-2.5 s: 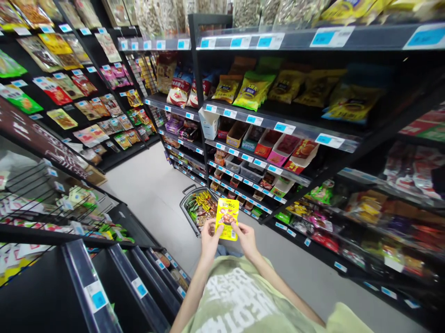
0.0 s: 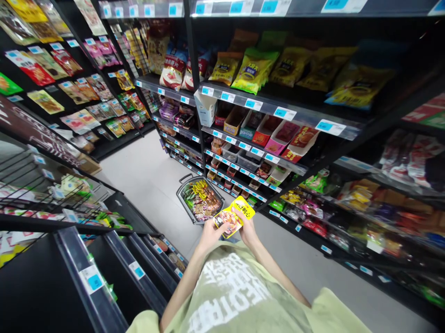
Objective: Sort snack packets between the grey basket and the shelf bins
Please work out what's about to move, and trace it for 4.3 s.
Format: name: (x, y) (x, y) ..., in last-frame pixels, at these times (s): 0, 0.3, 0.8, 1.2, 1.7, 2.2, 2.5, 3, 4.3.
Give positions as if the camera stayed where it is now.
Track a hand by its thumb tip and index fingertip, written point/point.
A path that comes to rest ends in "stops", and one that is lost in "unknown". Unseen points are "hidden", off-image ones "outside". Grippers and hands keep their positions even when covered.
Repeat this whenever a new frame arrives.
yellow snack packet: (234, 216) (227, 210) (223, 212) (223, 214) (222, 213) (219, 212) (219, 211) (220, 213) (225, 206)
left hand: (229, 224)/(230, 221) (224, 218)/(225, 216) (215, 212)/(214, 210) (215, 212)/(215, 210) (213, 213)/(214, 210) (211, 212)/(211, 209) (211, 212)/(211, 209) (213, 213)/(212, 208) (220, 226)/(226, 223)
right hand: (234, 210)/(235, 206) (228, 216)/(227, 213) (229, 216)/(228, 218) (229, 216)/(229, 219) (232, 215)/(229, 217) (232, 216)/(230, 217) (230, 217)/(229, 217) (231, 214)/(230, 215) (233, 211)/(230, 208)

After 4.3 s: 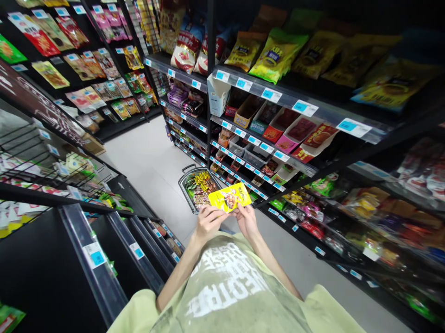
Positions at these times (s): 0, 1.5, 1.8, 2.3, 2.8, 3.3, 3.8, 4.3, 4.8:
left hand: (223, 218)/(229, 216) (221, 214)/(228, 213) (219, 212)/(226, 211) (220, 207)/(219, 203) (221, 207)/(218, 204) (224, 210)/(219, 204) (224, 210)/(219, 206) (221, 207)/(214, 205) (221, 207)/(214, 206)
right hand: (237, 204)/(234, 201) (238, 209)/(240, 202) (234, 211)/(241, 195) (236, 207)/(236, 201) (231, 210)/(236, 200) (228, 211)/(234, 200) (227, 211)/(231, 202) (223, 207)/(223, 201) (222, 209)/(221, 202)

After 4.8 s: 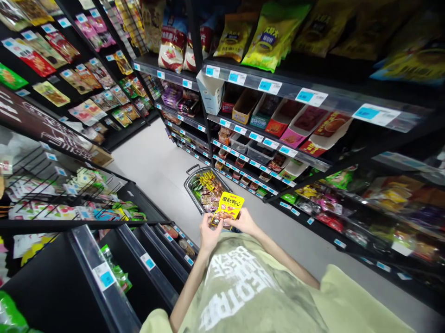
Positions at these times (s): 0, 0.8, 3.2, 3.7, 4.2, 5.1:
yellow snack packet: (228, 210) (218, 216) (221, 163) (222, 165) (218, 164) (218, 164)
left hand: (223, 219)/(216, 218) (217, 224)/(215, 223) (204, 212)/(199, 212) (205, 211)/(202, 210) (205, 211)/(199, 212) (206, 216)/(201, 216)
right hand: (224, 221)/(223, 213) (217, 224)/(215, 218) (223, 165)/(224, 165) (226, 165)/(226, 167) (222, 167)/(224, 167) (218, 184)/(219, 182)

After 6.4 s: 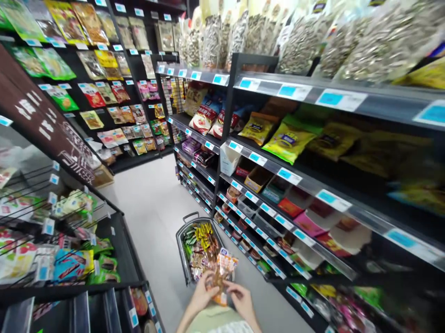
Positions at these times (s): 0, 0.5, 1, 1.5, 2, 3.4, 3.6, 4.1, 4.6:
clear and orange snack packet: (223, 276) (224, 309) outside outside outside outside outside outside outside
left hand: (219, 287)/(218, 274) outside/(218, 306) outside/(234, 324) outside/(233, 323) unknown
right hand: (229, 288)/(227, 291) (237, 306)/(246, 289) outside/(257, 324) outside/(256, 327) outside/(266, 330) outside/(256, 324) outside/(253, 323) outside/(253, 330) outside/(254, 327)

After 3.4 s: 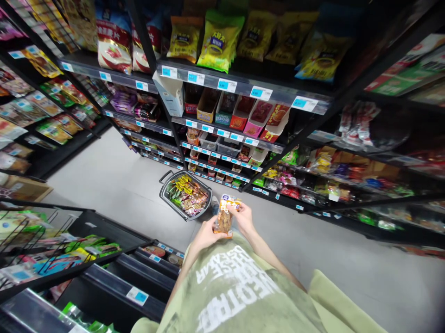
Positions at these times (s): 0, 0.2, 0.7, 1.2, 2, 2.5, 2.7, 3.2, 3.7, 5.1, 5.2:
clear and orange snack packet: (225, 216) (225, 215) (226, 216) (225, 215) (225, 211) (226, 212) (226, 213) (227, 210) stops
left hand: (230, 236)/(225, 219) (229, 236)/(225, 219) (230, 236)/(225, 219) (226, 233)/(223, 217) (221, 227)/(216, 213) (221, 227)/(218, 214) (223, 229)/(220, 215) (222, 225)/(219, 215) (223, 229)/(223, 232) stops
right hand: (228, 206)/(230, 202) (227, 207)/(227, 202) (227, 207)/(228, 205) (230, 203)/(228, 204) (236, 199)/(230, 201) (230, 203)/(229, 201) (230, 204)/(231, 203) (237, 200)/(234, 198) (239, 198)/(228, 195) (236, 201)/(227, 199) (236, 201)/(227, 199)

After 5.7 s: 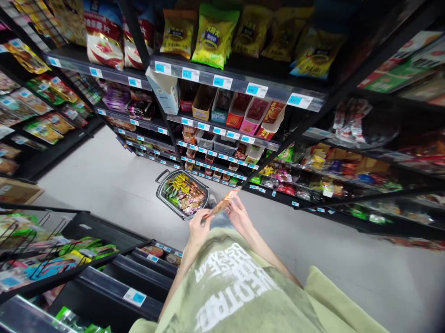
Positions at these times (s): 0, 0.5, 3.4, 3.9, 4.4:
clear and orange snack packet: (222, 204) (221, 203) hidden (188, 134) (189, 137)
left hand: (211, 217)/(212, 214) (206, 212)/(207, 214) (202, 206)/(204, 206) stops

